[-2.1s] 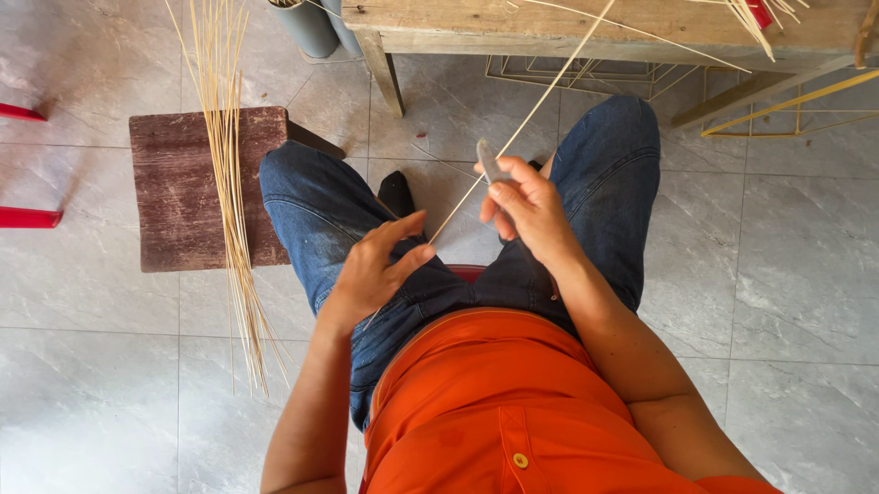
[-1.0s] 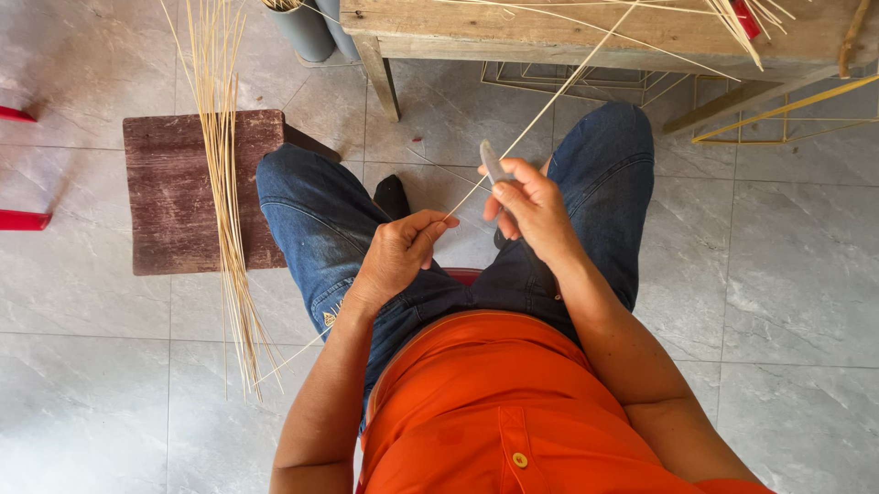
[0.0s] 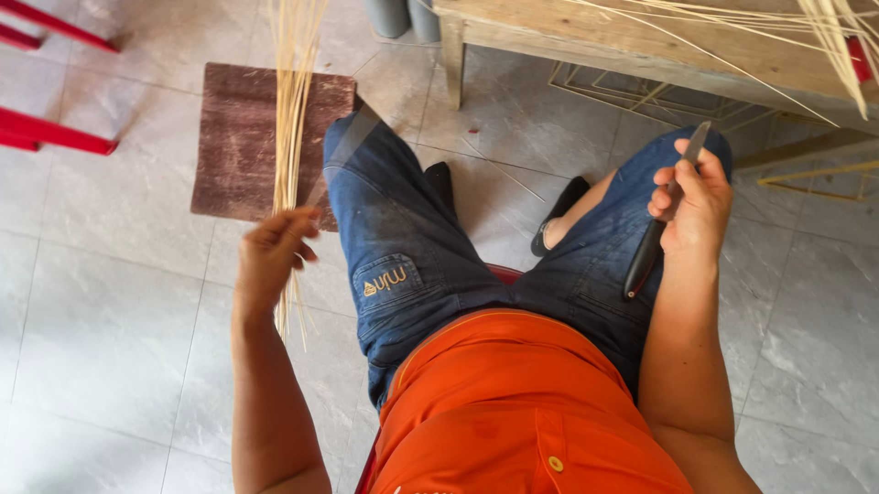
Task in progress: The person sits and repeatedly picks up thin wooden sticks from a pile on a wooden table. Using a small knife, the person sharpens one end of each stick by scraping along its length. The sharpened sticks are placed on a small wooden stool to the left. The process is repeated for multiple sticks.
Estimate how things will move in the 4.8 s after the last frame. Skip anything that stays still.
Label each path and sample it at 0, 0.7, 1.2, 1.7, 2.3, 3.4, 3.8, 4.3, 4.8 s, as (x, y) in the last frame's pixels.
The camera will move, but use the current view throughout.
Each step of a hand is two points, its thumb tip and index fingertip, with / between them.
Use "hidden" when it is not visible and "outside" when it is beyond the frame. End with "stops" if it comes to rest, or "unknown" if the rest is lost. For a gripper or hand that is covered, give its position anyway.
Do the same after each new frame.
small black-handled knife: (666, 210) (648, 214) (602, 210) (586, 199) (585, 195) (585, 202) (579, 210) (598, 206) (581, 217)
thin wooden stick: hidden hidden hidden hidden hidden outside outside (549, 64) (530, 181)
left hand: (305, 222)/(315, 214) (281, 166)/(265, 156) (335, 74)/(327, 54) outside outside outside outside (544, 66)/(544, 62) (506, 198)/(511, 189)
right hand: (682, 158)/(681, 144) (657, 162)/(655, 146) (593, 159)/(582, 145) (574, 149)/(560, 141) (572, 145)/(558, 136) (575, 149)/(559, 145) (575, 158)/(560, 155) (598, 157)/(588, 133) (570, 176)/(561, 149)

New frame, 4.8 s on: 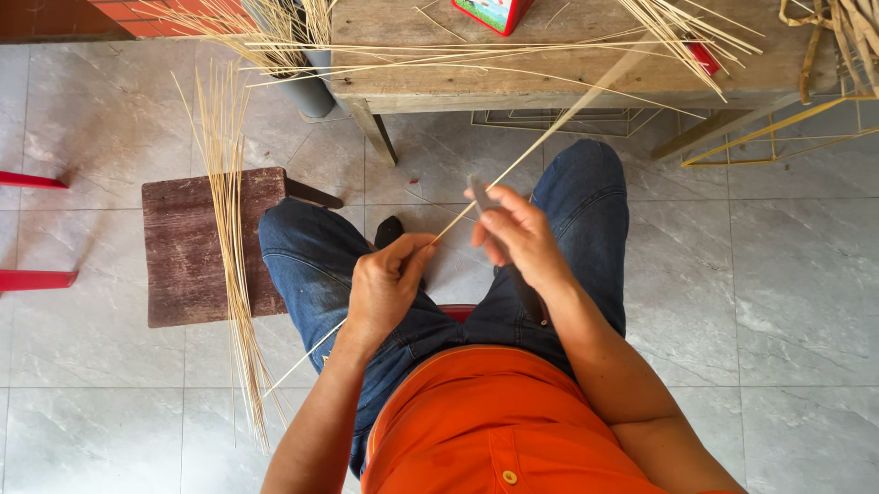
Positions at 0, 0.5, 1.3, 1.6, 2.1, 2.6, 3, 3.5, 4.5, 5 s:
small black-handled knife: (505, 248) (597, 206) (520, 240) (498, 247) (603, 199) (568, 223) (507, 244) (574, 186) (537, 212) (489, 256)
thin wooden stick: (446, 229) (404, 257) (462, 211) (474, 194) (536, 173) (458, 159) (500, 169) (514, 161) (501, 170) (473, 194)
left hand: (429, 250)/(431, 240) (354, 297)/(360, 287) (420, 251)/(427, 239) (416, 252)/(420, 252) (365, 287)/(374, 287) (383, 250)/(392, 243) (414, 257)/(426, 247) (400, 270)/(416, 260) (413, 263)/(415, 261) (430, 261)/(438, 260)
right hand: (484, 215)/(471, 192) (595, 158)/(589, 141) (496, 206)/(479, 190) (479, 220)/(464, 199) (600, 153)/(590, 136) (550, 194)/(539, 158) (484, 218)/(471, 188) (561, 136)/(554, 110) (516, 178)/(501, 163) (463, 243)/(444, 212)

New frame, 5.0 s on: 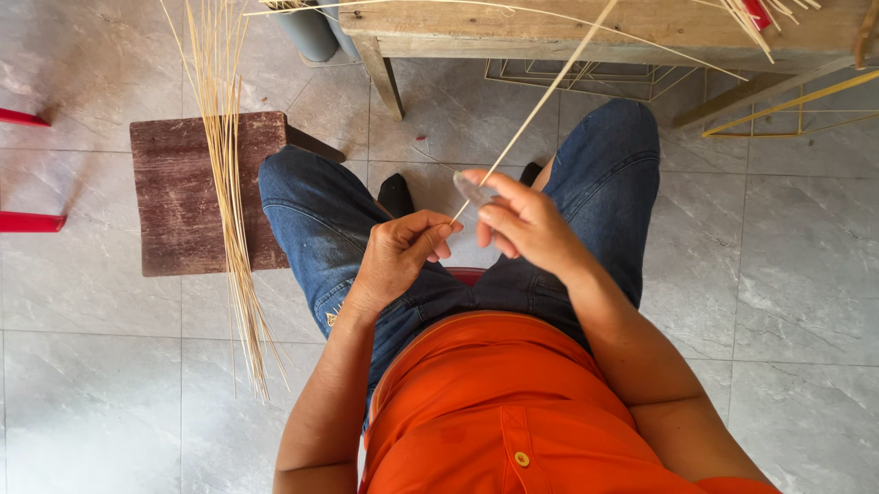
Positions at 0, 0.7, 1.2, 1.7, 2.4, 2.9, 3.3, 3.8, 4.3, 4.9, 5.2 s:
small black-handled knife: (511, 226) (591, 173) (544, 207) (578, 182) (545, 192) (510, 220) (567, 191) (540, 204) (582, 187) (569, 201) (551, 207)
thin wooden stick: (500, 158) (547, 128) (531, 139) (536, 134) (510, 145) (489, 154) (513, 158) (440, 212) (414, 233) (417, 209) (451, 205)
left hand: (449, 228)/(457, 227) (418, 241)/(428, 237) (434, 232)/(441, 230) (410, 247)/(418, 246) (398, 260)/(410, 263) (422, 236)/(434, 233) (354, 275)/(368, 270) (419, 229)/(427, 227) (390, 253)/(401, 246) (420, 210)/(427, 203) (432, 220)/(438, 211)
right hand: (486, 211)/(467, 175) (574, 134)/(561, 107) (521, 174)/(504, 155) (553, 151)/(540, 120) (522, 153)/(507, 138) (487, 184)/(471, 166) (553, 145)/(541, 128) (518, 169)/(503, 151) (569, 142)/(557, 121) (552, 167)/(544, 132) (529, 169)/(513, 152)

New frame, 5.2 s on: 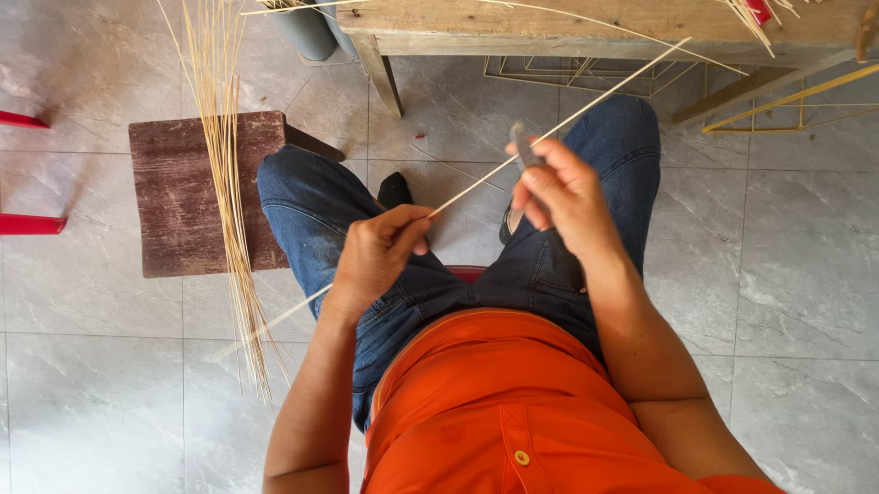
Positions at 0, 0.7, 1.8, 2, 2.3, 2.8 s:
small black-handled knife: (547, 206) (513, 223) (513, 224) (542, 205) (602, 175) (516, 219)
thin wooden stick: (446, 204) (464, 195) (472, 182) (492, 166) (521, 153) (497, 162)
left hand: (428, 220)/(434, 211) (437, 215)/(444, 207) (430, 221)/(438, 211) (418, 229)/(426, 221) (410, 236)/(420, 228) (433, 219)/(443, 209)
right hand: (524, 168)/(509, 151) (490, 200)/(475, 174) (487, 199)/(471, 175) (521, 171)/(509, 146) (590, 127)/(588, 95) (493, 197)/(479, 173)

